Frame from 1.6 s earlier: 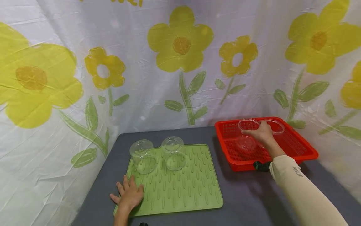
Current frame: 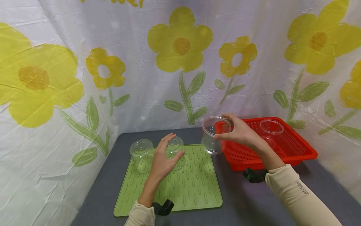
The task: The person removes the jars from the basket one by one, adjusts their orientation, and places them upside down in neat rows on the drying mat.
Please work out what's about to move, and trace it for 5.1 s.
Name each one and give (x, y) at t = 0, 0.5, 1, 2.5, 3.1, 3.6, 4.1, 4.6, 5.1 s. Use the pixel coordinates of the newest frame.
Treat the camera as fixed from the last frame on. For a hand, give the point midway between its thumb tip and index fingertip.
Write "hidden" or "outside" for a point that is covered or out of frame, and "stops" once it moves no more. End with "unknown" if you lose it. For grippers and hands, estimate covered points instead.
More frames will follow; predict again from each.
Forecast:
clear plastic jar: (215, 134) (201, 143) (201, 143) (197, 146) (198, 155) (198, 157) (197, 156) stops
left hand: (178, 143) (194, 141) (195, 140) (186, 143) (195, 145) (196, 150) (188, 148) (183, 146) (183, 147)
right hand: (214, 126) (200, 135) (200, 135) (198, 146) (196, 156) (196, 158) (201, 153) stops

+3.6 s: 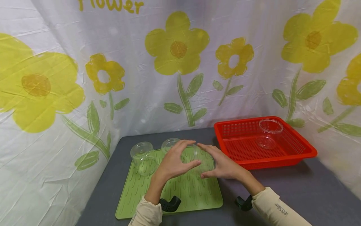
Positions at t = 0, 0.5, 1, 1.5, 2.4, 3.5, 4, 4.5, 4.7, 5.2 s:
clear plastic jar: (197, 158) (196, 156) (195, 155) (195, 155) (196, 160) (197, 154) (199, 152) (203, 148) (206, 147) (201, 149)
left hand: (195, 151) (187, 149) (182, 147) (182, 148) (195, 158) (190, 154) (189, 153) (181, 157) (176, 163) (162, 175)
right hand: (195, 159) (200, 154) (201, 151) (201, 152) (197, 157) (199, 149) (197, 152) (203, 146) (205, 144) (200, 145)

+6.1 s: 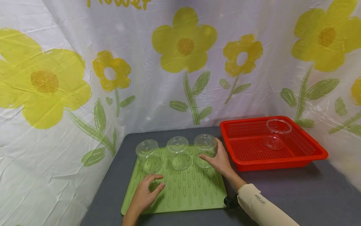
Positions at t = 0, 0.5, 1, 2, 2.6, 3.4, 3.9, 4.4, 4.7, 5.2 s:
left hand: (161, 180) (156, 181) (144, 182) unknown
right hand: (205, 146) (205, 146) (205, 143) (235, 124) (266, 118) (282, 125) (281, 128) (279, 128) stops

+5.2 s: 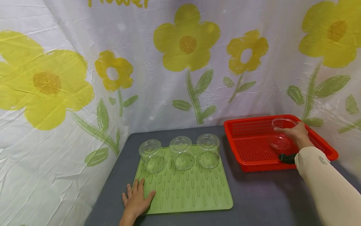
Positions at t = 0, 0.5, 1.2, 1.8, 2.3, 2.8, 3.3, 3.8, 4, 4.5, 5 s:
clear plastic jar: (282, 134) (279, 129) (268, 124) (262, 123) (257, 124) (251, 127) (245, 129) (236, 129) (233, 129) (223, 134) (210, 140)
right hand: (284, 126) (278, 121) (268, 115) (261, 114) (256, 115) (249, 119) (243, 119) (235, 120) (231, 120) (221, 124) (210, 132)

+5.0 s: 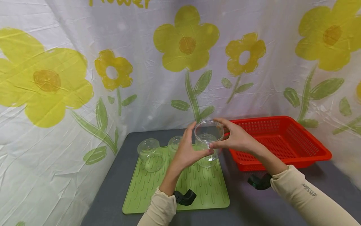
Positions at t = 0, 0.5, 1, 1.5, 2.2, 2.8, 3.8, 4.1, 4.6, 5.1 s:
clear plastic jar: (208, 139) (205, 141) (203, 139) (203, 140) (203, 142) (208, 145) (207, 146) (205, 144) (205, 145) (204, 149)
left hand: (201, 135) (201, 135) (194, 134) (192, 134) (191, 134) (203, 133) (199, 133) (193, 133) (192, 134) (200, 143)
right hand: (208, 132) (206, 132) (209, 136) (205, 139) (205, 142) (205, 146) (210, 145) (210, 145) (210, 146) (209, 149)

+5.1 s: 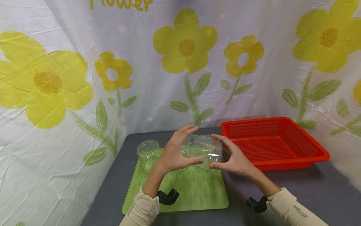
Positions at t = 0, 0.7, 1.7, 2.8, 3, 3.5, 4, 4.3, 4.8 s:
clear plastic jar: (202, 150) (202, 154) (201, 150) (204, 148) (204, 148) (202, 148) (201, 150) (199, 153) (197, 155)
left hand: (198, 144) (203, 156) (195, 152) (196, 152) (196, 151) (194, 151) (192, 153) (189, 153) (157, 155)
right hand: (207, 149) (206, 152) (209, 148) (206, 147) (206, 147) (205, 146) (202, 149) (200, 150) (197, 152)

